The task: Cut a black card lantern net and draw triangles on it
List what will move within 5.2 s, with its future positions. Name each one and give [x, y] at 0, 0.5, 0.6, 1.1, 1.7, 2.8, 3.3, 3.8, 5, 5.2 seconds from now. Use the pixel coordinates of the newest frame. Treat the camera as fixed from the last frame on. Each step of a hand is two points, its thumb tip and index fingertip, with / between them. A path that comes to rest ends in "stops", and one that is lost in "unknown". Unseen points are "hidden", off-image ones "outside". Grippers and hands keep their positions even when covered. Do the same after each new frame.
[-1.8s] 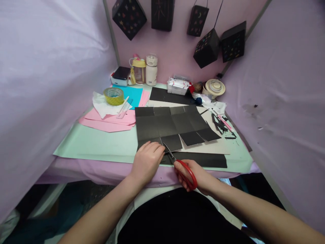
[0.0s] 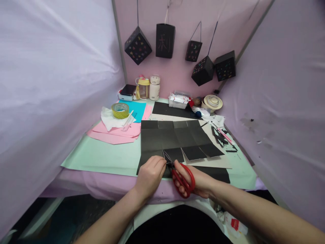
red-handled scissors: [178, 174] [178, 174] [178, 174] [178, 173] [179, 173] [187, 181] [193, 198] [187, 133] [221, 135] [229, 137]
black card lantern net: [176, 141] [176, 140] [176, 140] [176, 140] [177, 141] [188, 145] [186, 147] [184, 148] [185, 148] [186, 146]
thin black card offcut: hidden hidden hidden hidden hidden hidden [171, 145] [169, 136] hidden hidden
left hand: [165, 163]/[168, 164] [165, 163]/[168, 164] [165, 163]/[168, 164] [164, 163]/[167, 163] [165, 164]/[168, 164] [167, 165]/[170, 166] [170, 143]/[171, 143] [169, 134]/[162, 134] [155, 132]/[154, 128] [160, 121]/[158, 119]
right hand: [173, 158]/[173, 178] [175, 156]/[173, 177] [175, 157]/[173, 177] [175, 156]/[173, 177] [176, 156]/[174, 177] [185, 163]/[182, 185] [187, 181]/[188, 209] [179, 141]/[185, 136] [217, 137]/[221, 136] [221, 136]/[227, 135]

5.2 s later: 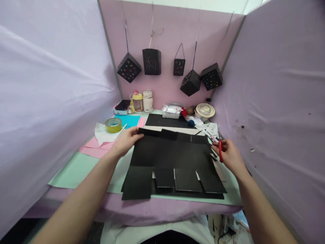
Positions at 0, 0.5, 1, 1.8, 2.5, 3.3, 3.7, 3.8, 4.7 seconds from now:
red-handled scissors: [219, 146] [227, 149] [236, 157] [203, 213] [196, 202] [193, 200] [194, 199] stops
black card lantern net: [173, 159] [143, 140] [164, 166] [148, 159] [146, 165] stops
left hand: [144, 134]/[145, 133] [186, 95]/[183, 97] [198, 184]/[200, 169] [177, 176]/[171, 160] [174, 181]/[176, 170] [173, 182]/[176, 172] unknown
right hand: [211, 146]/[217, 144] [216, 150]/[223, 148] [224, 155]/[231, 155] [191, 211]/[200, 218] [185, 195]/[191, 211] [183, 192]/[191, 209] [182, 193]/[192, 209] [182, 193]/[193, 209] [182, 189]/[192, 208]

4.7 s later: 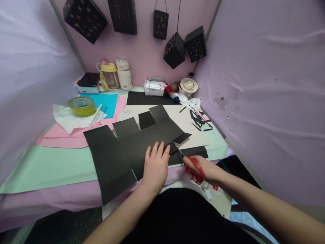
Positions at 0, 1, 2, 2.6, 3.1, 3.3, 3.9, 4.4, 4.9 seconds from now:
red-handled scissors: [188, 162] [189, 162] [189, 147] [178, 154] [220, 117] [214, 119] [192, 163] [188, 170] [178, 168]
black card lantern net: [137, 145] [137, 145] [139, 144] [137, 142] [139, 140] [141, 140] [144, 137] [146, 135] hidden
left hand: [168, 155]/[170, 146] [168, 156]/[170, 147] [165, 151]/[166, 143] [161, 152]/[165, 139] [165, 151]/[165, 138] [166, 154]/[166, 139] [159, 152]/[158, 140] [156, 163]/[154, 147] unknown
right hand: [178, 158]/[187, 170] [178, 158]/[187, 171] [184, 154]/[188, 148] [181, 156]/[179, 155] [214, 118]/[221, 115] [213, 123]/[215, 119] [186, 171]/[189, 168] [180, 171]/[186, 181] [171, 160]/[176, 174]

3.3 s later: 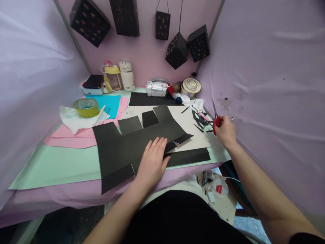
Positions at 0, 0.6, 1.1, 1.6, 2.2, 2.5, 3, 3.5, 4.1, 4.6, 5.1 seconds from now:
red-handled scissors: [216, 121] [191, 166] [187, 173] [178, 170] [177, 169] [176, 169] [176, 169] [177, 170] [178, 168] stops
black card lantern net: [141, 142] [144, 138] [147, 136] hidden hidden hidden [148, 136] [149, 136] stops
left hand: [166, 156]/[166, 141] [159, 154]/[158, 141] [156, 165]/[154, 148] unknown
right hand: [215, 124]/[218, 120] [186, 174]/[189, 171] [179, 174]/[186, 184] [171, 162]/[175, 177] [169, 160]/[174, 175] [168, 162]/[173, 176] [168, 161]/[173, 176] [167, 160]/[173, 177] [170, 155]/[176, 180] [169, 154]/[175, 176] [170, 154]/[176, 175]

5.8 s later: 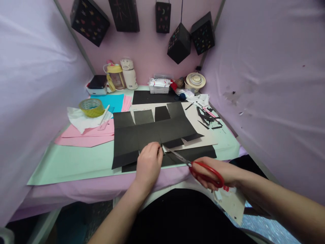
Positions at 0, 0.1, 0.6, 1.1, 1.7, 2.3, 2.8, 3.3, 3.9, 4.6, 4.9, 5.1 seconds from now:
red-handled scissors: [198, 169] [201, 161] [190, 141] [185, 144] [185, 144] [184, 144] [187, 145] [194, 157] [227, 120] [202, 145] [193, 180] [189, 178]
black card lantern net: [155, 133] [155, 132] [156, 132] [154, 132] [155, 133] [155, 132] [156, 132] [154, 134] [157, 133] [148, 127] [152, 128] [152, 127]
thin black card offcut: hidden hidden [160, 139] [160, 139] [160, 139] [159, 139] [158, 138] [181, 163] [214, 128] [220, 132] stops
left hand: [161, 149]/[163, 150] [158, 147]/[161, 148] [155, 138]/[157, 139] [155, 137]/[157, 137] [155, 136]/[157, 137] [155, 136]/[156, 138] [153, 134]/[154, 136] [177, 164]/[179, 167] [123, 163]/[128, 156] [135, 160]/[139, 151] [153, 159]/[158, 156] [159, 160]/[164, 155]
right hand: [184, 165]/[196, 180] [191, 163]/[200, 167] [191, 142]/[189, 137] [186, 145]/[185, 142] [187, 146]/[185, 142] [188, 147]/[187, 142] [188, 149]/[189, 144] [182, 174]/[186, 159] [218, 125]/[227, 121] [195, 156]/[200, 148] [188, 188]/[190, 185] [182, 179]/[186, 184]

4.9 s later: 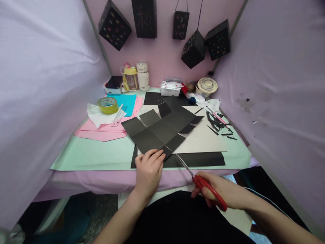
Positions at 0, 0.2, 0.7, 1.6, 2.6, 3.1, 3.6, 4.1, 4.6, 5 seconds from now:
red-handled scissors: [201, 184] [196, 181] [194, 175] [194, 171] [195, 172] [195, 170] [194, 169] [212, 170] [181, 164] [180, 163]
left hand: [162, 159]/[167, 156] [167, 160]/[172, 156] [168, 160]/[174, 156] [170, 161]/[175, 157] [171, 163]/[176, 160] [171, 163]/[176, 160] [170, 163]/[175, 160] [165, 153]/[168, 148] [156, 160]/[151, 141] [155, 159]/[150, 143]
right hand: [195, 191]/[196, 189] [190, 181]/[193, 188] [187, 172]/[192, 182] [183, 171]/[193, 176] [184, 172]/[194, 178] [181, 171]/[194, 177] [181, 167]/[195, 178] [200, 171]/[209, 174] [185, 164]/[182, 164] [186, 165]/[183, 166]

